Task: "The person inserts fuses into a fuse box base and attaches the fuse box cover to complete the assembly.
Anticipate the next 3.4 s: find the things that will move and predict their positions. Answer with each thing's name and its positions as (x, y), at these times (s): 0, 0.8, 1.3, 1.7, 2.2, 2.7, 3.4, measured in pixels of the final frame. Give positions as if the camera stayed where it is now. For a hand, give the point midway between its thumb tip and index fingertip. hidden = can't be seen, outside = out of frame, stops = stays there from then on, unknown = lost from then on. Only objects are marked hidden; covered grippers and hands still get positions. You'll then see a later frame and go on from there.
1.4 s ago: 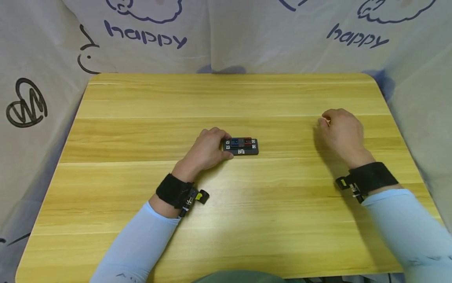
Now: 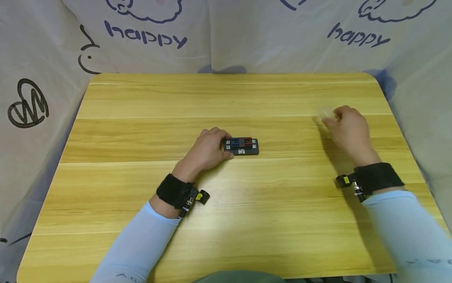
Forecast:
clear plastic fuse box cover: (328, 116) (244, 137) (241, 142) stops
left hand: (230, 147) (230, 147) (230, 147) (232, 146) (231, 138) (235, 142) (234, 146)
right hand: (322, 116) (244, 137) (240, 140) (240, 140) (243, 139) stops

